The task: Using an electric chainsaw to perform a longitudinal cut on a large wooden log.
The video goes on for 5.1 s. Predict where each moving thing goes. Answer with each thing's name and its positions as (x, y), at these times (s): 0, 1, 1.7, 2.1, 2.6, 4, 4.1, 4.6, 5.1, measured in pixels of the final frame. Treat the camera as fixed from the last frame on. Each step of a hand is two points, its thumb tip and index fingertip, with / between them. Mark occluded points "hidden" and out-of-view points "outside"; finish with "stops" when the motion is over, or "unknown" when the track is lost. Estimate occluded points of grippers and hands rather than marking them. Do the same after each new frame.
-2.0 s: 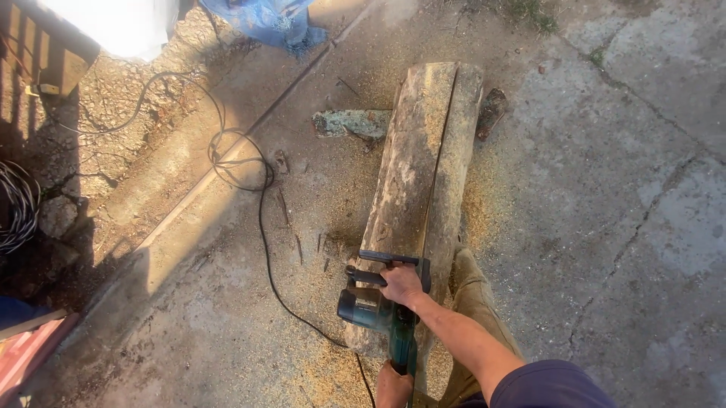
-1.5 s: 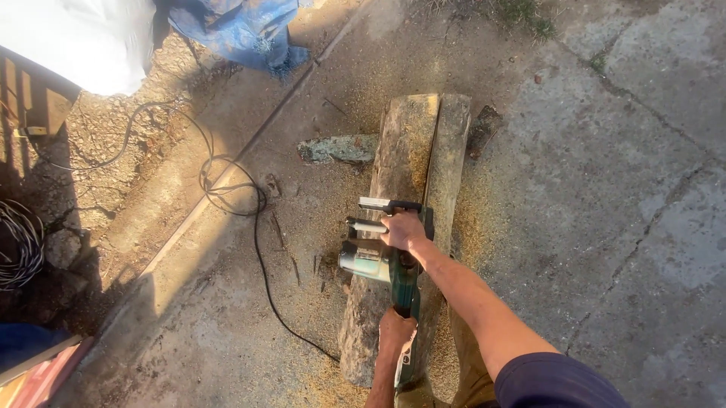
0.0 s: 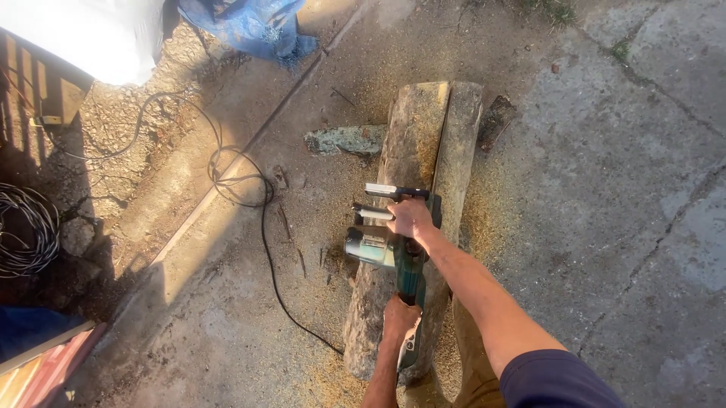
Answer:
teal electric chainsaw: (400, 254) (404, 240) (398, 287) (394, 311) (394, 303) (396, 301) (392, 316) (384, 366) (386, 348)
left hand: (415, 313)/(411, 302) (418, 299)/(414, 288) (412, 343)/(404, 330) (409, 372)/(405, 363) (412, 365)/(405, 352) (413, 364)/(404, 349) (411, 382)/(402, 367) outside outside/(395, 398)
right hand: (388, 224)/(391, 220) (393, 211)/(392, 206) (387, 253)/(390, 251) (384, 276)/(386, 269) (385, 268)/(386, 263) (386, 265)/(391, 258) (385, 283)/(387, 278) (374, 327)/(379, 321) (377, 316)/(381, 312)

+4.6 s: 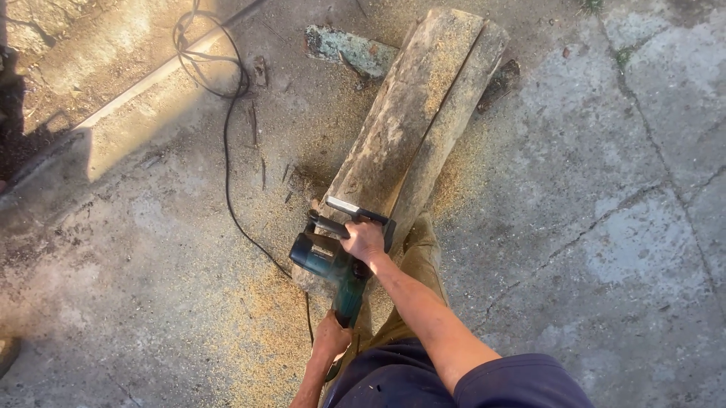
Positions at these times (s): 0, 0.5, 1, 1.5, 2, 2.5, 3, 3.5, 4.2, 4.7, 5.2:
teal electric chainsaw: (344, 273) (350, 258) (353, 251) (359, 239) (364, 227) (368, 218) (381, 192) (361, 238) (396, 171) (372, 222) (384, 200)
left hand: (348, 331)/(340, 317) (355, 318)/(346, 302) (354, 309)/(349, 299) (361, 296)/(357, 283) (364, 283)/(358, 273) (369, 275)/(364, 264) (384, 245)/(378, 238) (366, 295)/(357, 278) (404, 224)/(392, 215) (382, 274)/(372, 264) (393, 254)/(380, 243)
right hand: (342, 237)/(348, 233) (348, 228)/(352, 225) (351, 220)/(354, 215) (362, 205)/(361, 201) (361, 192)/(363, 190) (367, 184)/(368, 183) (376, 160)/(380, 159) (358, 201)/(363, 200) (389, 137)/(400, 136) (365, 185)/(377, 183) (377, 164)/(385, 162)

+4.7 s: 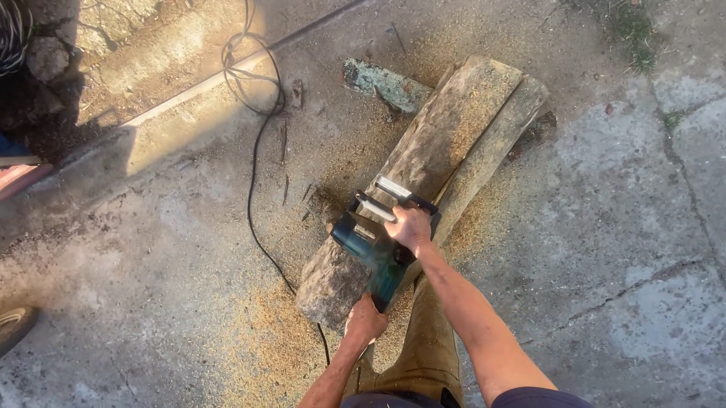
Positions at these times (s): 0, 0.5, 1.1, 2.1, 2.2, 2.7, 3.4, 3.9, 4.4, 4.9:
teal electric chainsaw: (382, 260) (398, 240) (395, 239) (426, 198) (423, 203) (403, 233) (376, 265) (416, 207) (409, 216) (411, 217)
left hand: (384, 317)/(375, 303) (398, 299)/(387, 283) (396, 297)/(388, 285) (428, 252)/(419, 246) (427, 259)/(417, 253) (403, 293)/(394, 282) (373, 330)/(366, 314) (416, 264)/(406, 253) (411, 277)/(400, 266) (413, 283)/(402, 266)
right hand: (382, 219)/(394, 219) (397, 201)/(405, 201) (392, 201)/(405, 201) (422, 159)/(434, 158) (418, 164)/(431, 164) (396, 195)/(411, 195) (381, 228)/(385, 217) (413, 173)/(424, 173) (404, 184)/(416, 184) (409, 181)/(417, 174)

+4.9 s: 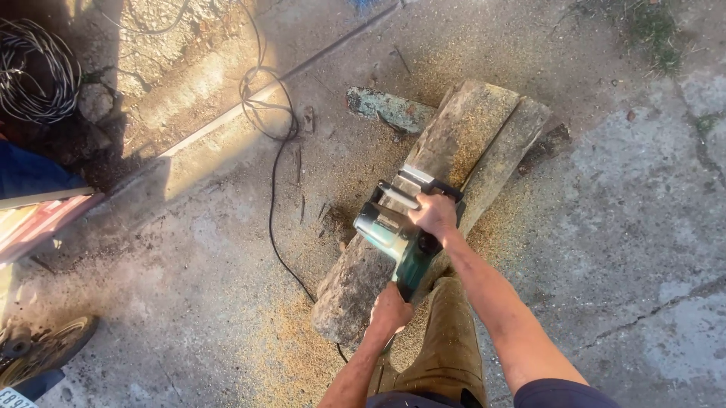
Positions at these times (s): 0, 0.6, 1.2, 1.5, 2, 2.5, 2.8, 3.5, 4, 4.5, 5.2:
teal electric chainsaw: (407, 246) (352, 327) (341, 341) (338, 338) (304, 388) (323, 358) (314, 379) (333, 360) (324, 373) (337, 348) (321, 376)
left hand: (408, 313)/(399, 295) (346, 384)/(344, 368) (331, 397)/(333, 381) (327, 392)/(327, 375) outside outside/(314, 398) outside outside/(320, 403) outside (327, 407)/(331, 390) outside
right hand: (406, 209)/(414, 201) (355, 290)/(363, 281) (344, 307)/(345, 302) (341, 307)/(345, 300) (305, 359)/(309, 357) (327, 325)/(332, 323) (314, 348)/(319, 346) (334, 325)/(337, 325) (325, 341)/(330, 338) (340, 315)/(342, 312) (322, 343)/(328, 340)

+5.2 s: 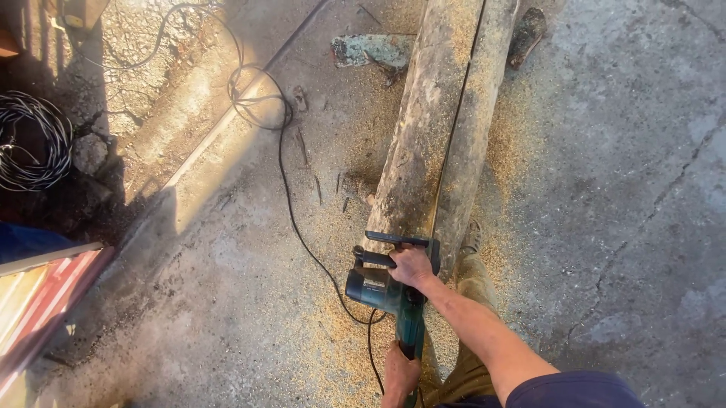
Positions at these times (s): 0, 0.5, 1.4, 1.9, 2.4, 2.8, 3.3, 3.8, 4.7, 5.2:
teal electric chainsaw: (400, 299) (411, 236) (393, 317) (393, 327) (410, 235) (404, 267) (402, 286) (413, 232) (396, 306) (414, 219)
left hand: (416, 364)/(407, 341) (424, 296)/(418, 285) (402, 380)/(396, 362) (400, 389)/(396, 375) (423, 292)/(415, 280) (417, 329)/(409, 312) (414, 352)/(410, 334) (428, 292)/(418, 281) (410, 375)/(401, 354) (427, 272)/(415, 262)
right hand: (389, 264)/(394, 259) (401, 206)/(404, 202) (381, 284)/(388, 280) (381, 291)/(385, 288) (401, 203)/(404, 199) (392, 234)/(398, 228) (394, 251)/(395, 249) (401, 202)/(405, 197) (384, 274)/(390, 269) (400, 189)/(407, 182)

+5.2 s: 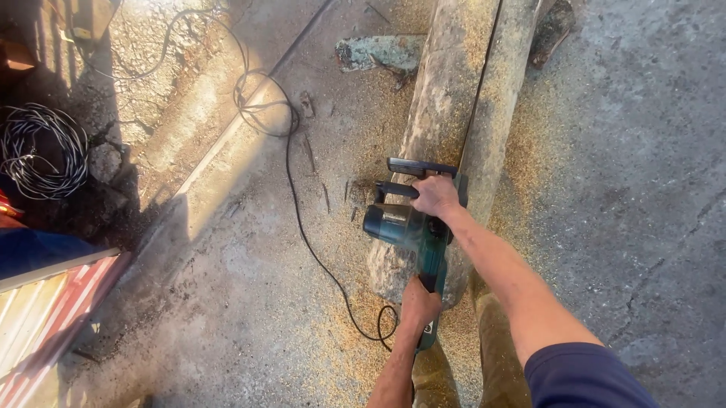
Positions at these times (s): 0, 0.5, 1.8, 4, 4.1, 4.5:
teal electric chainsaw: (422, 232) (416, 261) (409, 290) (407, 295) stops
left hand: (434, 294)/(422, 280) (428, 329)/(421, 312) (418, 354)/(411, 335) unknown
right hand: (408, 197)/(416, 190) (403, 228)/(409, 222) (399, 256)/(401, 252) (551, 398)/(555, 376) outside/(572, 394) outside

